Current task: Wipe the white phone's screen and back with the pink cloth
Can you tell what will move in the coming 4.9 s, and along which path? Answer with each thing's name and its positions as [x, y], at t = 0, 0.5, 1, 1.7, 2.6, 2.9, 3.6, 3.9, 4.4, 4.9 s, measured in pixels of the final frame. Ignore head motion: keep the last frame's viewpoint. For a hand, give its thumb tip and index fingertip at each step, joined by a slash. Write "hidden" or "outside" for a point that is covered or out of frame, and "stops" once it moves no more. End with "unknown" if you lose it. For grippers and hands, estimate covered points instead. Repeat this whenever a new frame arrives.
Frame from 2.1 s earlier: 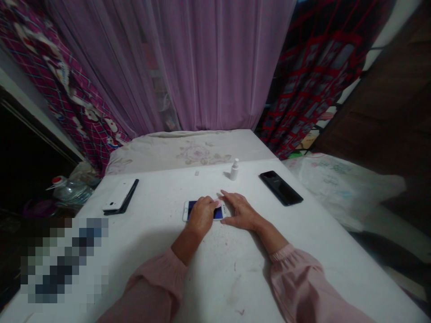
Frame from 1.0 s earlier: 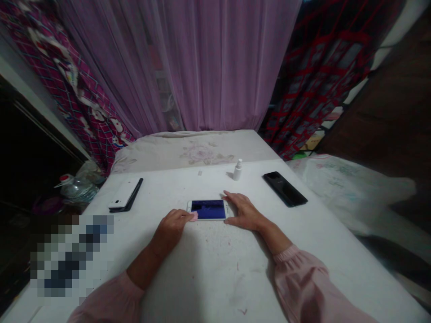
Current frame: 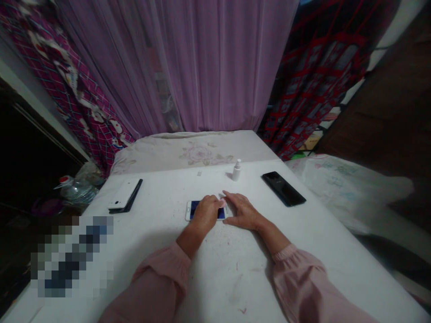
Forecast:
small pink cloth: [222, 204] [227, 214] [227, 213] [226, 210] [223, 217] [224, 205] [213, 204] [213, 201] [222, 213] [222, 216]
left hand: [221, 205]/[224, 205] [223, 214]/[229, 214] [225, 213]/[230, 213] [223, 211]/[228, 211] [222, 217]/[228, 217] [222, 207]/[226, 207] [215, 204]/[216, 202] [216, 202]/[216, 202] [220, 214]/[223, 214] [220, 216]/[222, 217]

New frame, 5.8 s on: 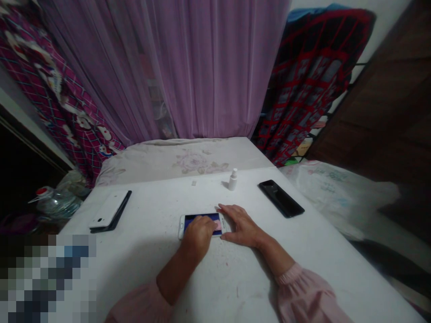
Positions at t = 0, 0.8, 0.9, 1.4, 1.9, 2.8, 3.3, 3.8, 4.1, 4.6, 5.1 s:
small pink cloth: [216, 225] [212, 216] [211, 215] [204, 226] [200, 230] [188, 229] [189, 228] [213, 231] [213, 233] [220, 231] [221, 223]

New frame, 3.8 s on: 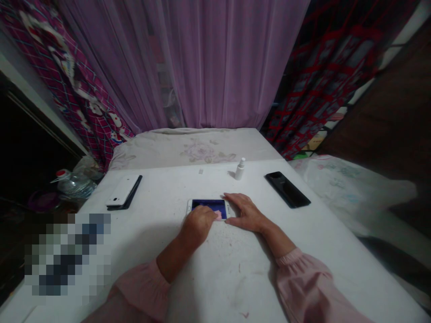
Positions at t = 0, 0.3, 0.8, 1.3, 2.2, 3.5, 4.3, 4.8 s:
small pink cloth: [218, 215] [218, 217] [225, 216] [226, 209] [218, 199] [201, 200] [228, 206] [228, 200]
left hand: [217, 216]/[218, 217] [217, 219]/[219, 220] [224, 216]/[225, 218] [223, 210]/[225, 212] [217, 199]/[216, 202] [202, 200]/[204, 202] [225, 208]/[229, 210] [226, 201]/[230, 203]

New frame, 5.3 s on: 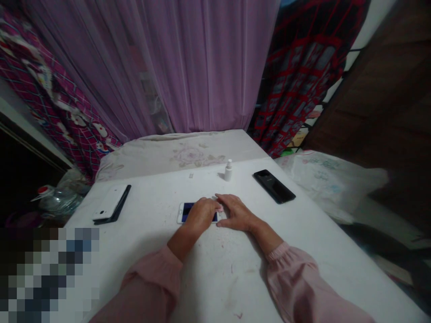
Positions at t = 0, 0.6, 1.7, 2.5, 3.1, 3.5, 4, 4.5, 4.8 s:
small pink cloth: [220, 208] [219, 218] [184, 202] [210, 205] [220, 216] [209, 221] [187, 212] [198, 201] [214, 203]
left hand: [218, 211]/[222, 213] [218, 218]/[221, 219] [184, 203]/[187, 205] [208, 204]/[210, 206] [218, 218]/[223, 220] [207, 220]/[209, 225] [187, 212]/[189, 214] [196, 201]/[198, 203] [213, 203]/[216, 205]

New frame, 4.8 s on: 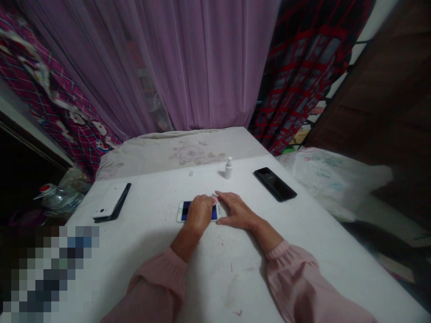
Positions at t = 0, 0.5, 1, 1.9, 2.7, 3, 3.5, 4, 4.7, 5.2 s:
small pink cloth: [214, 201] [220, 213] [221, 213] [217, 218] [183, 208] [186, 202] [212, 201] [218, 210] [176, 209] [176, 208]
left hand: [213, 202]/[216, 204] [218, 212]/[221, 214] [218, 212]/[221, 214] [216, 219]/[218, 221] [184, 208]/[187, 210] [187, 201]/[188, 205] [211, 200]/[213, 202] [215, 210]/[220, 212] [179, 208]/[179, 209] [177, 207]/[178, 207]
right hand: [216, 225]/[214, 192] [217, 224]/[214, 193] [217, 224]/[213, 193] [216, 224]/[213, 194] [216, 224]/[213, 195] [217, 224]/[213, 195] [216, 224]/[214, 194] [217, 225]/[214, 195] [217, 226]/[213, 198] [217, 224]/[212, 203]

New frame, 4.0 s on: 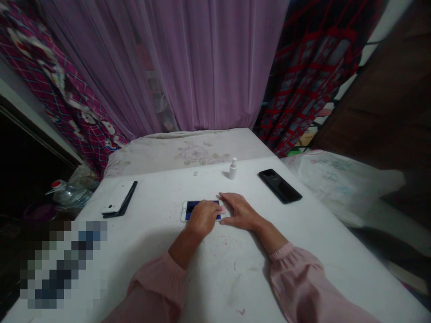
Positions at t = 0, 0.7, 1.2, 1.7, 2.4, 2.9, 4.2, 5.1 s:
small pink cloth: [222, 210] [181, 208] [180, 206] [175, 204] [170, 206] [174, 202] [185, 201] [196, 202]
left hand: [219, 210]/[224, 212] [183, 207]/[183, 208] [181, 206]/[182, 206] [176, 202]/[178, 201] [171, 203]/[172, 200] [175, 202]/[177, 201] [186, 201]/[187, 205] [195, 202]/[197, 206]
right hand: [220, 224]/[218, 195] [220, 225]/[216, 198] [221, 224]/[216, 203] [213, 216]/[211, 197] [213, 214]/[210, 196] [216, 216]/[212, 196] [213, 221]/[209, 203] [212, 221]/[210, 202]

